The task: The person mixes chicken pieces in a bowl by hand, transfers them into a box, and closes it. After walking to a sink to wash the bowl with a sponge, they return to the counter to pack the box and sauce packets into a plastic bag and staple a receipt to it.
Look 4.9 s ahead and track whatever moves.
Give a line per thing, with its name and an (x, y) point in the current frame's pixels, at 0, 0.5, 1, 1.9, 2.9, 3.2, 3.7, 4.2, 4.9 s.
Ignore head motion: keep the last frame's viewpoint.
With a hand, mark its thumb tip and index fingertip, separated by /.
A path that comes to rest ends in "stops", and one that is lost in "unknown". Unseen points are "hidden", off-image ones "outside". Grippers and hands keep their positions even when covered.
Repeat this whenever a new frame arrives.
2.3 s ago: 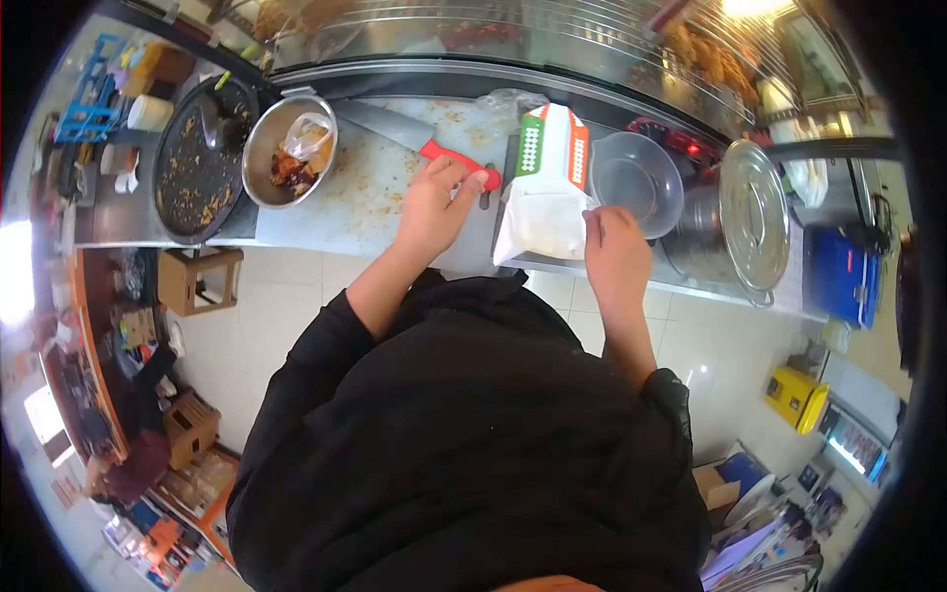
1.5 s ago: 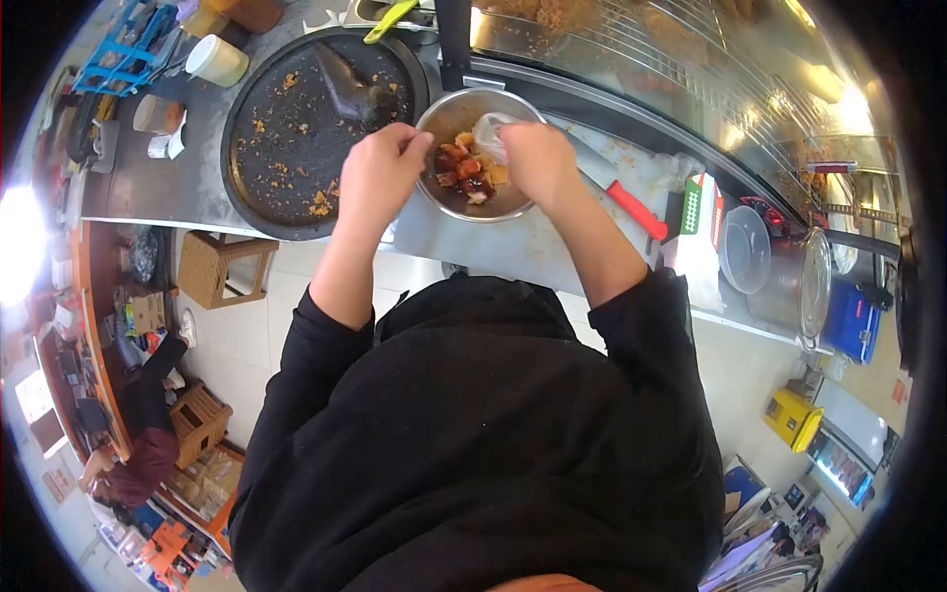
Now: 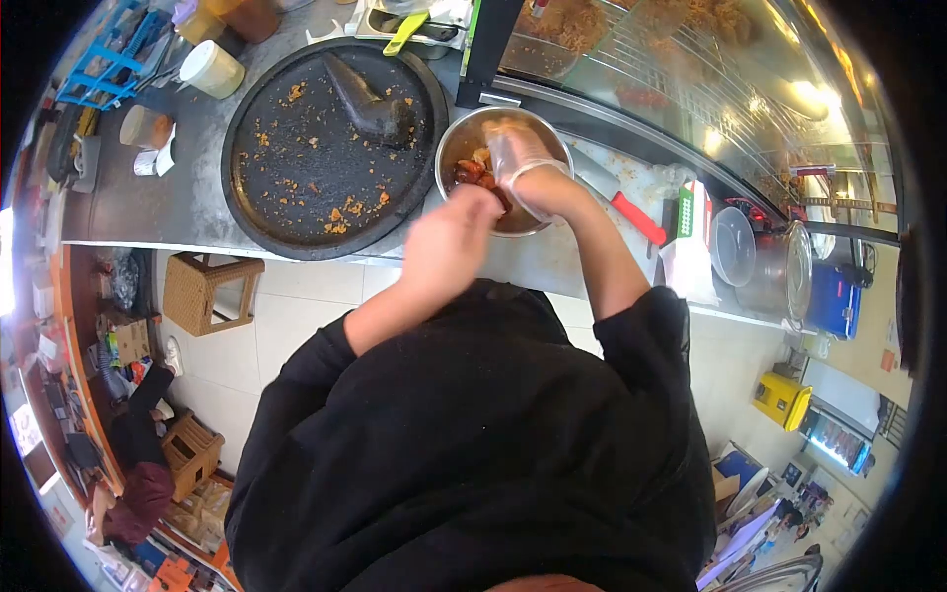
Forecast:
stainless steel mixing bowl: (503, 170) (509, 172) (512, 173) (520, 179) (520, 175) (516, 173) (518, 176) (518, 174) (523, 181)
sauced chicken pieces: (478, 173) (482, 187) (492, 190) (496, 199) (487, 188) (486, 186) (488, 181) (500, 189) (511, 200)
clear plastic glove: (516, 157) (491, 161) (486, 170) (503, 176) (504, 184) (507, 169) (488, 184) (514, 173) (521, 192)
left hand: (489, 210)/(479, 211) (460, 213)/(446, 198) (473, 213)/(451, 195) (482, 219)/(464, 201) (489, 222)/(469, 203) stops
right hand: (496, 168)/(491, 137) (501, 178)/(480, 158) (497, 194)/(484, 176) (518, 208)/(496, 190) (507, 212)/(503, 199) (506, 192)/(500, 186) (502, 196)/(489, 181) (530, 201)/(519, 170) (544, 199)/(525, 201)

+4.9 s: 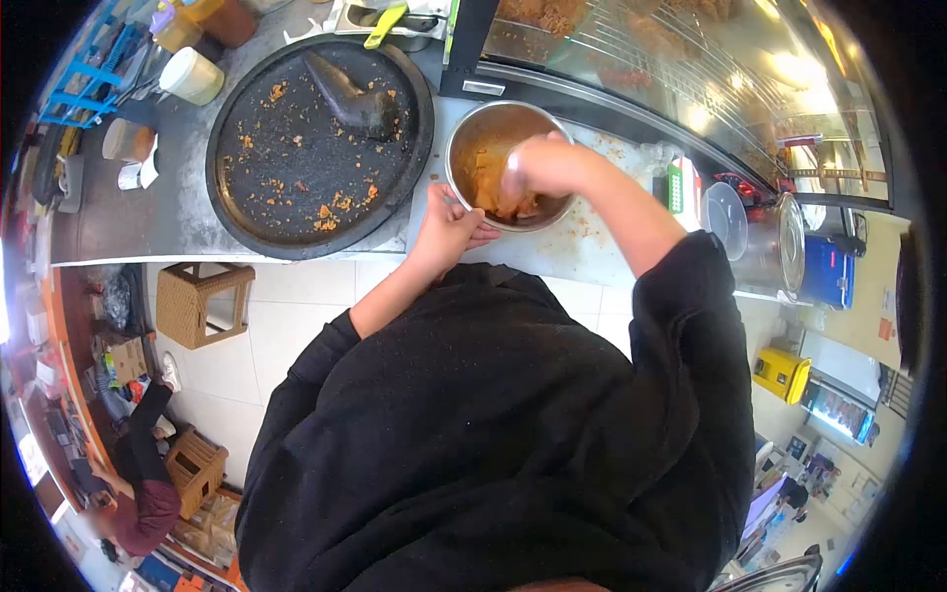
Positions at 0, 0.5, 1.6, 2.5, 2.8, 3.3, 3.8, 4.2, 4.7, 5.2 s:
stainless steel mixing bowl: (512, 166) (514, 164) (519, 170) (533, 183) (537, 185) (541, 186) (541, 183) (563, 186) (634, 209) (656, 219)
sauced chicken pieces: (500, 186) (502, 186) (483, 174) (530, 219) (521, 215) (515, 199) (513, 204) (553, 192) (672, 210) (758, 265)
clear plastic glove: (511, 176) (515, 160) (491, 173) (551, 191) (559, 190) (537, 197) (526, 203) (577, 189) (675, 206) (749, 262)
left hand: (480, 209)/(457, 192) (481, 209)/(460, 193) (488, 214)/(467, 196) (495, 220)/(475, 200) (495, 220)/(478, 200) (499, 219)/(484, 198) (495, 220)/(493, 202) (528, 219)/(515, 196) (592, 235)/(583, 213) (621, 245)/(614, 228)
right hand: (534, 182)/(515, 185) (519, 187)/(522, 176) (500, 200)/(497, 173) (557, 221)/(556, 206) (541, 213)/(549, 200) (545, 229)/(543, 213) (522, 230)/(512, 210) (573, 171)/(537, 166) (676, 204)/(646, 177) (748, 270)/(730, 231)

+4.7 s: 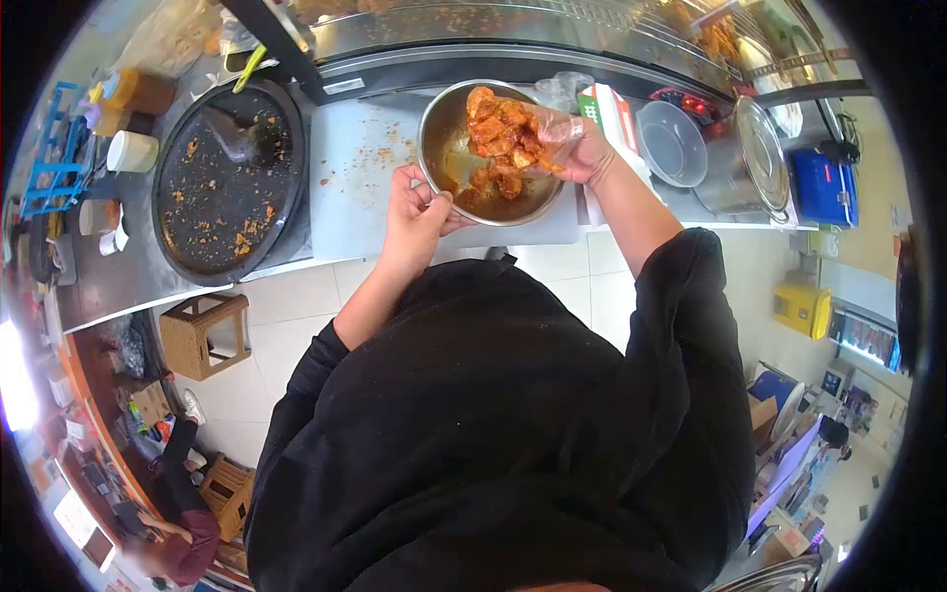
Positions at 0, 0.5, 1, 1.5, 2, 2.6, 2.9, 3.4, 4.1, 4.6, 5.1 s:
stainless steel mixing bowl: (491, 152) (521, 154) (522, 162) (518, 164) (519, 165) stops
sauced chicken pieces: (506, 136) (677, 173) (644, 199) (649, 187) (649, 187) (649, 187) (649, 187) (630, 190) (650, 197) stops
clear plastic glove: (550, 133) (706, 183) (657, 182) (689, 167) (528, 164) (513, 180) (553, 163) (651, 179) (636, 160) (517, 189) (653, 172)
left hand: (446, 195)/(430, 176) (488, 196)/(473, 180) (497, 208)/(483, 192) (489, 210)/(475, 190) (494, 208)/(478, 189) (501, 214)/(487, 194) stops
right hand: (545, 131)/(507, 113) (686, 187)/(654, 147) (648, 178)/(643, 166) (682, 143)/(680, 145) (534, 166)/(527, 162) (502, 175)/(483, 174) (548, 156)/(524, 152) (646, 171)/(636, 169) (640, 140)/(625, 137) (517, 199)/(515, 194) (652, 178)/(651, 170)

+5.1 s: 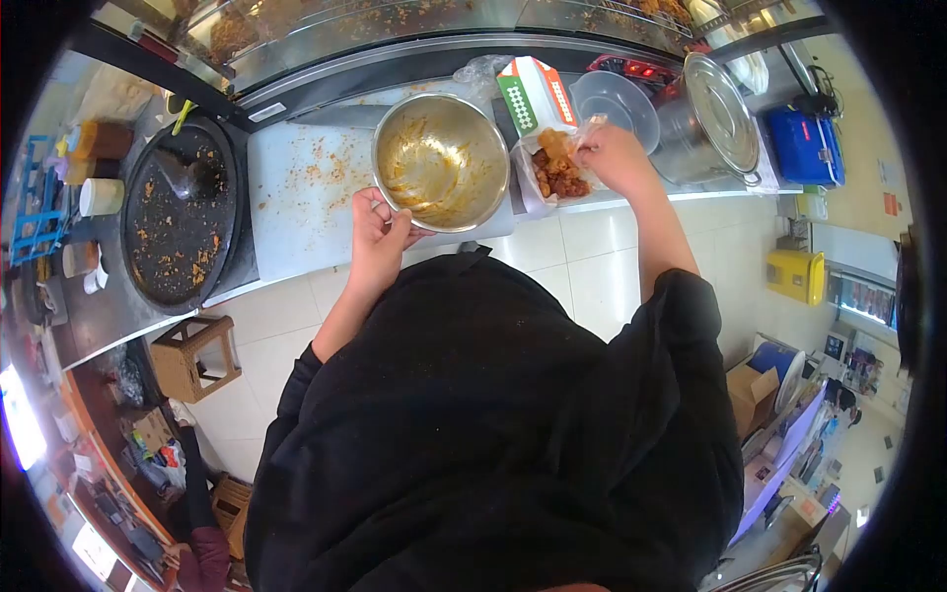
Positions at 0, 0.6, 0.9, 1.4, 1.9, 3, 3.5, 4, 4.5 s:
stainless steel mixing bowl: (440, 163) (434, 162) (433, 162) (430, 162) (335, 162) (321, 149) stops
printed cardboard takeout box: (546, 129) (546, 129) (546, 129) (546, 129) (529, 123) (550, 195) stops
white paper liner: (550, 178) (550, 178) (550, 178) (550, 178) hidden (589, 150) (575, 158) (564, 146) (563, 145)
sauced chicken pieces: (559, 173) (559, 173) (559, 173) (559, 173) hidden (571, 148) (571, 159) (568, 153) hidden
clear plastic glove: (564, 145) (582, 145) (566, 140) (473, 149) (335, 140) stops
left hand: (404, 215)/(392, 196) (399, 212)/(384, 197) (396, 212)/(381, 196) (389, 209)/(376, 196) (307, 223)/(293, 218) (521, 167)/(516, 166) (537, 178)/(539, 169) (532, 175)/(537, 156) (532, 176)/(534, 151)
right hand: (582, 153)/(581, 145) (599, 138)/(597, 133) (596, 131)/(598, 130) (525, 128)/(522, 121) (490, 127)/(500, 101) (593, 191)/(592, 193) (596, 162)/(596, 161) (573, 148)/(581, 126) (564, 154)/(561, 128)

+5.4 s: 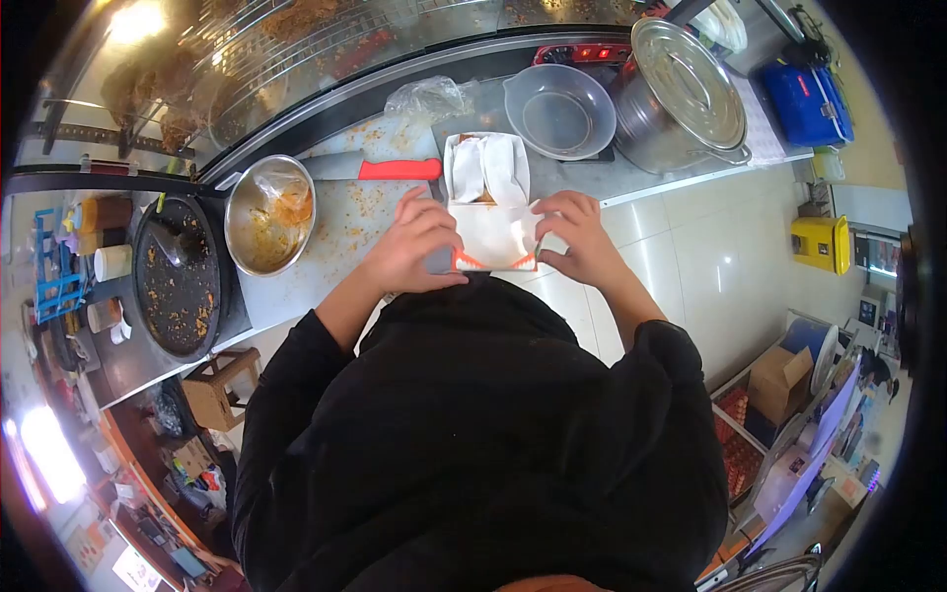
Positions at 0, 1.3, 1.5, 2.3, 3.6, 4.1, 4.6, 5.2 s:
stainless steel mixing bowl: (271, 215) (271, 215) (271, 215) (261, 220) (713, 397) (791, 367) (838, 337) (852, 317)
printed cardboard takeout box: (490, 207) (487, 224) (442, 231) (128, 372) hidden hidden hidden hidden
clear plastic glove: (287, 195) (287, 195) (287, 195) (287, 195) (695, 329) (793, 338) (844, 324) (862, 291)
left hand: (456, 269)/(457, 246) (484, 198)/(473, 178) (446, 212)/(419, 180) (125, 384)/(127, 392) (738, 388)/(740, 386) (832, 363)/(834, 361) (867, 335)/(867, 332) (878, 293)/(878, 290)
right hand: (544, 251)/(541, 235) (514, 185)/(504, 180) (469, 187)/(453, 172) (302, 212)/(314, 208) (717, 412)/(714, 419) (780, 395)/(779, 399) (830, 354)/(829, 357) (847, 333)/(847, 334)

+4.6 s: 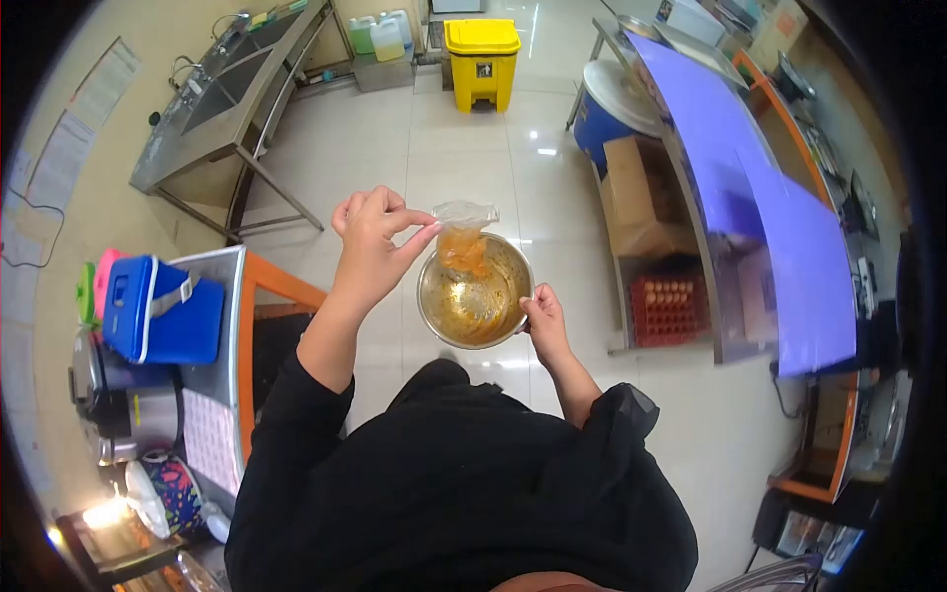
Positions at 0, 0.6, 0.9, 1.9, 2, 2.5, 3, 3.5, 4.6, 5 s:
stainless steel mixing bowl: (476, 290) (519, 104) (525, 47) (516, 6) outside outside outside outside (258, 36) (255, 40)
clear plastic glove: (463, 238) (471, 66) (460, 19) outside outside outside outside hidden hidden hidden
left hand: (435, 231)/(427, 227) (457, 27)/(452, 28) outside/(450, 1) outside outside (464, 0)/(462, 2) outside outside (261, 35)/(262, 39) (257, 37)/(258, 42)
right hand: (524, 298)/(531, 303) (549, 113)/(551, 115) (547, 53)/(551, 53) (528, 8)/(529, 9) (530, 2)/(532, 3) outside outside outside (238, 42)/(236, 45) (222, 61)/(214, 58)

